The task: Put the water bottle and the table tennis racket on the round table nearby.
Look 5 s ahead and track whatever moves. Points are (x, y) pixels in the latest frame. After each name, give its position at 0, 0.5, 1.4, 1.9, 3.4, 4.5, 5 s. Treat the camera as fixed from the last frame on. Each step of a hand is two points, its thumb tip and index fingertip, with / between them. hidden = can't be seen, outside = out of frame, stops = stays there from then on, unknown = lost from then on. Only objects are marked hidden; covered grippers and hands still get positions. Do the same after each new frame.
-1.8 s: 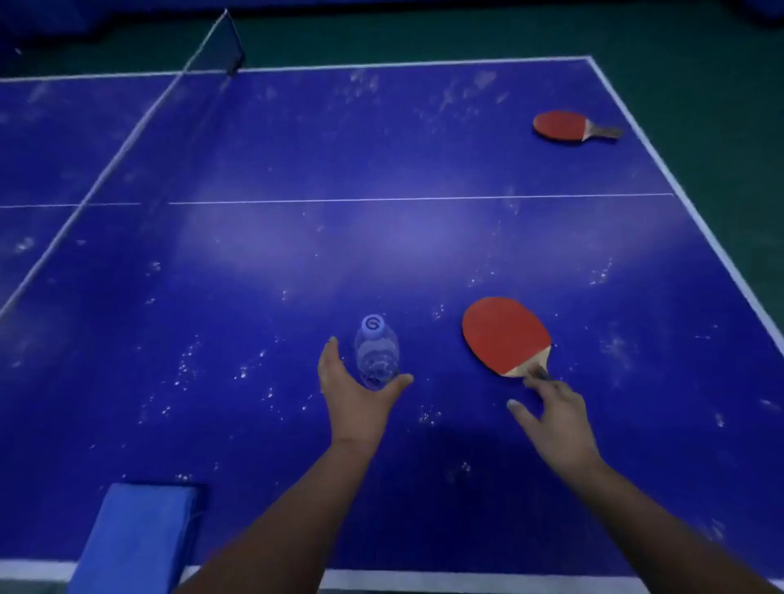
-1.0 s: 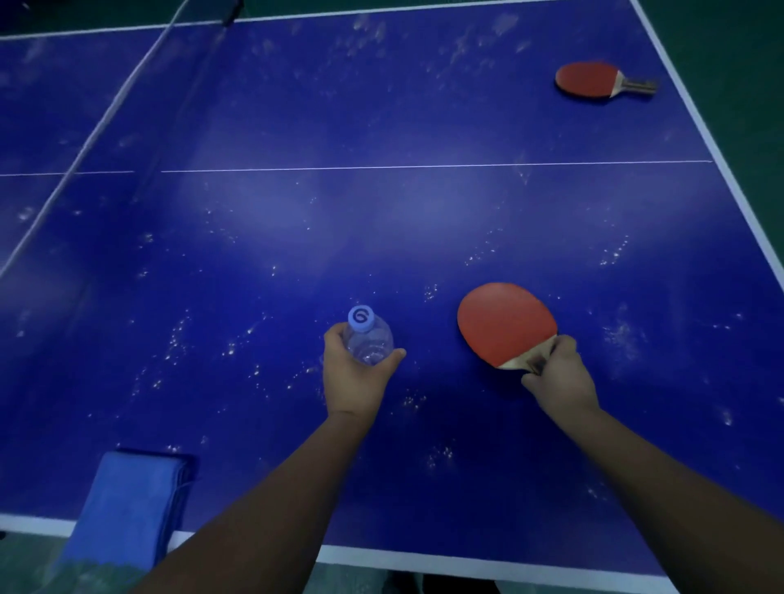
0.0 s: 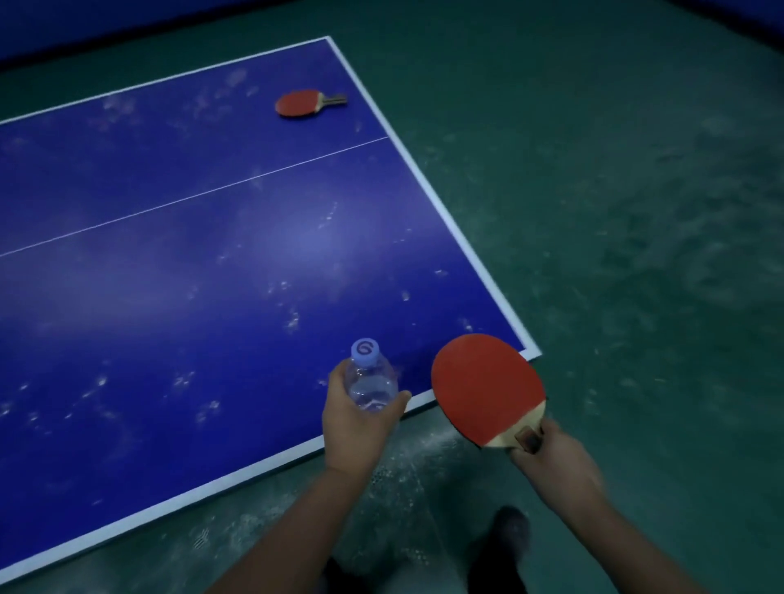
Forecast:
clear water bottle with blue cap: (370, 377) (506, 278) (472, 100) (385, 69) (311, 75) outside outside
red table tennis racket: (490, 393) (617, 281) (519, 99) (398, 71) (307, 83) outside outside
red table tennis racket: (304, 103) (304, 103) (304, 103) (304, 103) (304, 103) (621, 2) outside
left hand: (410, 394)/(365, 360) (540, 287)/(494, 267) (490, 104)/(465, 93) (399, 69)/(376, 67) (326, 73)/(303, 73) outside outside
right hand: (513, 451)/(535, 447) (641, 333)/(663, 327) (549, 125)/(560, 113) (427, 84)/(432, 77) (336, 99)/(337, 88) (622, 14)/(631, 16) outside

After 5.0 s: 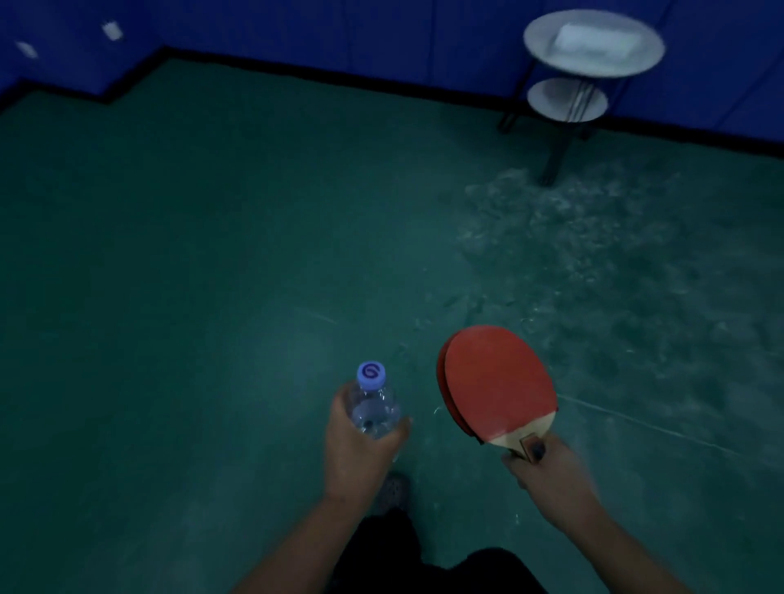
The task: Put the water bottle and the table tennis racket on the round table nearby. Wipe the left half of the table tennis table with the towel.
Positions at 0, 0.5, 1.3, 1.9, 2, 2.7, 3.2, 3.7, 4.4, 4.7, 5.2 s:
clear water bottle with blue cap: (374, 403) (457, 238) (511, 93) (549, 34) (553, 28) (568, 22) (553, 47) (557, 47) (561, 31) (561, 31) hidden
red table tennis racket: (501, 388) (587, 165) outside outside outside outside outside outside outside hidden hidden
red table tennis racket: (491, 393) (570, 193) (623, 20) outside outside outside hidden hidden outside hidden hidden
left hand: (407, 424)/(374, 392) (508, 209)/(488, 184) (561, 31)/(546, 16) outside outside outside outside outside (591, 9)/(574, 19) (625, 33)/(609, 44) (762, 91)/(754, 105)
right hand: (507, 462)/(524, 465) (567, 250)/(587, 250) (620, 72)/(632, 66) (644, 5)/outside outside outside (611, 19)/(615, 20) (606, 23)/(611, 23) outside/(600, 3) (622, 24)/(604, 32) (719, 63)/(692, 88)

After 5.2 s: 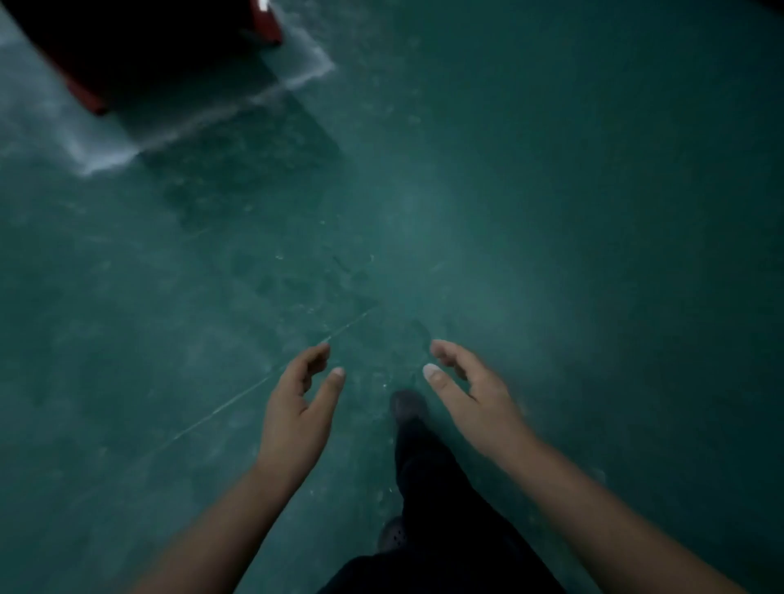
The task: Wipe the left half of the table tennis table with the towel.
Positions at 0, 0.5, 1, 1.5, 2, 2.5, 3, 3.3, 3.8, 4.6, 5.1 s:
left hand: (341, 370)/(334, 348) (164, 238)/(145, 221) outside outside outside outside outside outside outside outside outside
right hand: (430, 370)/(427, 347) (271, 194)/(265, 177) (49, 100)/(53, 99) outside outside outside outside outside outside outside outside

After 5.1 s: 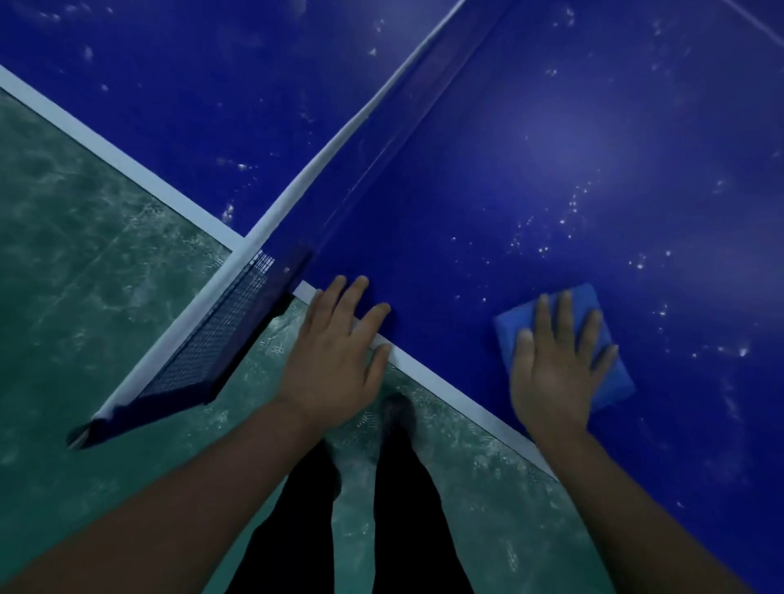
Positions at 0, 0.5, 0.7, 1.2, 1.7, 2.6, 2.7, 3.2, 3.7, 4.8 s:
folded blue towel: (564, 350) (538, 247) (450, 261) (510, 187) (417, 222) (368, 283) (355, 308) (436, 258) (610, 217) (510, 146)
left hand: (384, 342)/(378, 306) (339, 339)/(328, 300) (333, 346)/(322, 306) (316, 366)/(303, 322) (301, 377)/(283, 334) (299, 375)/(280, 330) (301, 377)/(281, 332) (380, 296)/(367, 256) (436, 291)/(424, 240) (419, 288)/(413, 250)
right hand: (529, 330)/(546, 301) (508, 219)/(531, 191) (417, 274)/(410, 239) (471, 167)/(483, 134) (379, 225)/(382, 186) (340, 306)/(317, 268) (328, 341)/(300, 306) (398, 274)/(390, 236) (585, 197)/(599, 169) (479, 153)/(473, 124)

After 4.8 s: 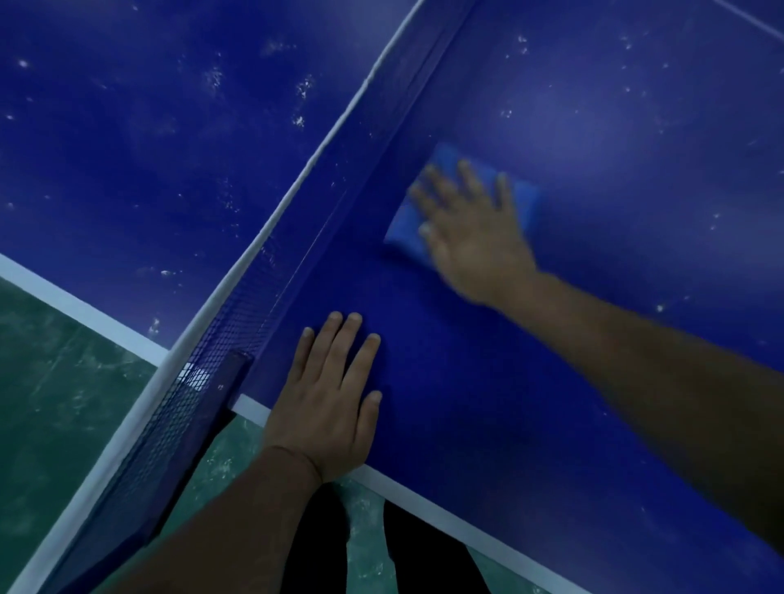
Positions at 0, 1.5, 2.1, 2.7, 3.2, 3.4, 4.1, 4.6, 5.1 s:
folded blue towel: (462, 213) (483, 119) (480, 155) (664, 203) (666, 279) (578, 407) (674, 416) (684, 541) (690, 548)
right hand: (427, 224)/(421, 186) (442, 118)/(446, 80) (442, 155)/(439, 116) (640, 171)/(668, 143) (630, 267)/(645, 231) (535, 414)/(526, 367) (647, 381)/(682, 352) (667, 491)/(715, 479) (678, 500)/(726, 489)

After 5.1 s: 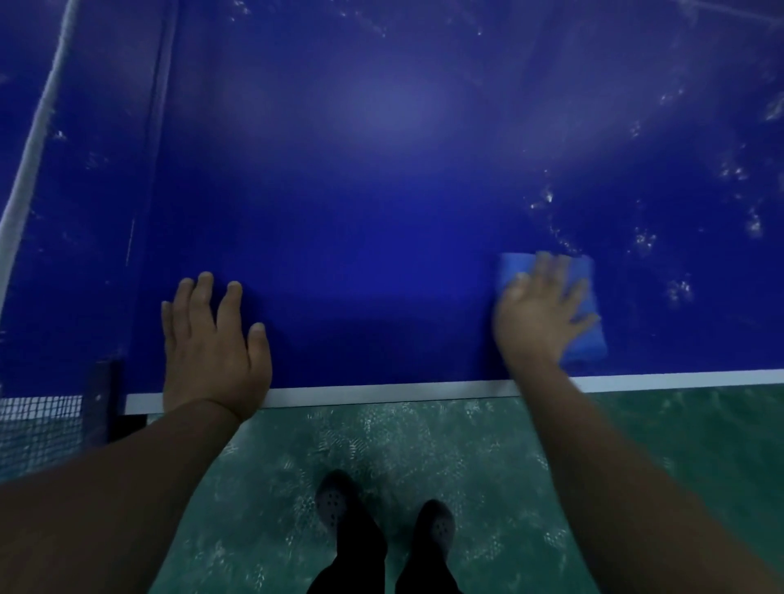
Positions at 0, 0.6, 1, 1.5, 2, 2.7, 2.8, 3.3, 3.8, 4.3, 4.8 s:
folded blue towel: (550, 307) (425, 237) (376, 223) (289, 169) (267, 40) (232, 2) outside outside (325, 54) (321, 35) outside
left hand: (252, 324)/(225, 286) (255, 322)/(228, 284) (256, 319)/(231, 284) (254, 303)/(235, 287) (242, 190)/(210, 162) (242, 199)/(218, 176) (241, 198)/(218, 175) (241, 198)/(215, 172) (233, 177)/(214, 170) (242, 83)/(216, 59) (247, 97)/(235, 80)
right hand: (525, 279)/(550, 255) (393, 248)/(384, 213) (342, 242)/(329, 212) (260, 194)/(240, 168) (240, 55)/(216, 28) (207, 20)/(182, 1) outside outside (304, 70)/(286, 54) (301, 55)/(278, 38) outside

